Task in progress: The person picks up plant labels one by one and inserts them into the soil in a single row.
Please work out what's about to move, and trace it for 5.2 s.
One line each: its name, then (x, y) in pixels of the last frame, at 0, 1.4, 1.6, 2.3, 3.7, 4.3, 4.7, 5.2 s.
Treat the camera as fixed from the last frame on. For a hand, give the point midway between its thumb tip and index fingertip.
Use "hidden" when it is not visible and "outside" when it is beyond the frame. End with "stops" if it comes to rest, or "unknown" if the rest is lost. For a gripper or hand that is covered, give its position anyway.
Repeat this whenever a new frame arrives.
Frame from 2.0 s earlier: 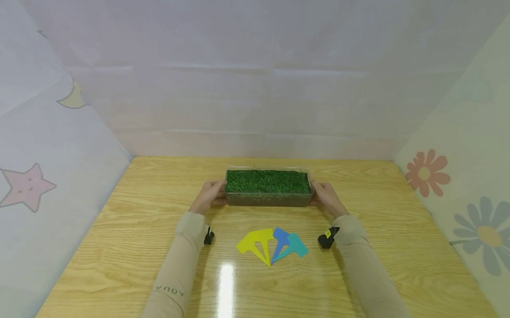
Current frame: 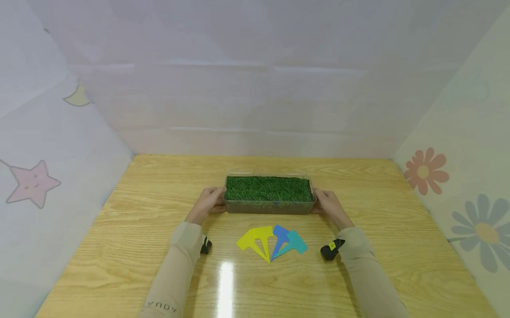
left hand: (229, 189) (229, 192) (229, 190) (235, 195) (247, 220) stops
right hand: (316, 192) (318, 194) (320, 192) (323, 200) (305, 235) (301, 240) (302, 242) (304, 243)

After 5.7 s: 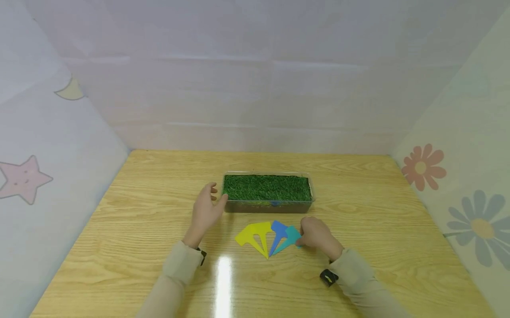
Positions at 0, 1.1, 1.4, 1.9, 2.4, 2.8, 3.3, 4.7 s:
teal T-shaped plant label: (292, 237) (292, 237) (292, 236) (294, 236) (297, 231) (298, 228) (299, 227) (293, 216)
right hand: (305, 244) (306, 242) (307, 241) (307, 240) (308, 233) (308, 232) (310, 230) (308, 219)

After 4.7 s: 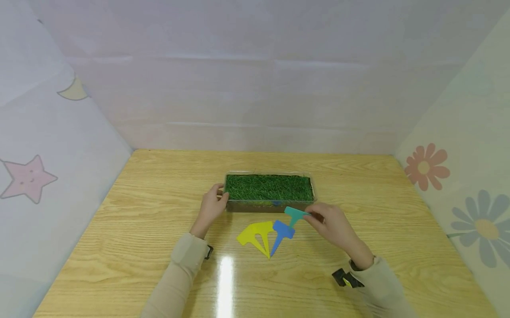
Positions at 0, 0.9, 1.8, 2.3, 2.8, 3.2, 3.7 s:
teal T-shaped plant label: (295, 216) (283, 203) (269, 188) (259, 182) (253, 178) (246, 176) (241, 174)
right hand: (310, 219) (298, 205) (283, 190) (273, 182) (265, 177) (258, 175) (252, 172)

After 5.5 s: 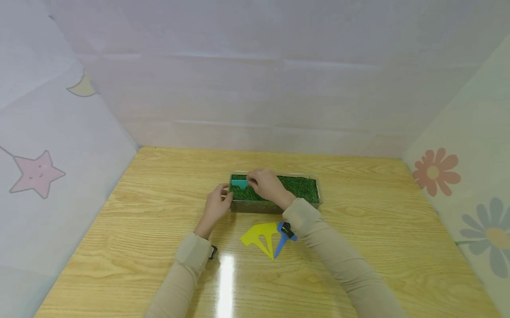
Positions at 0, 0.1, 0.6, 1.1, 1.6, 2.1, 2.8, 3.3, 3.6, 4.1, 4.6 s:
right hand: (252, 184) (252, 184) (253, 185) (254, 181) (261, 186) (272, 197) (293, 213) (304, 221) (306, 226) (305, 231) (301, 236)

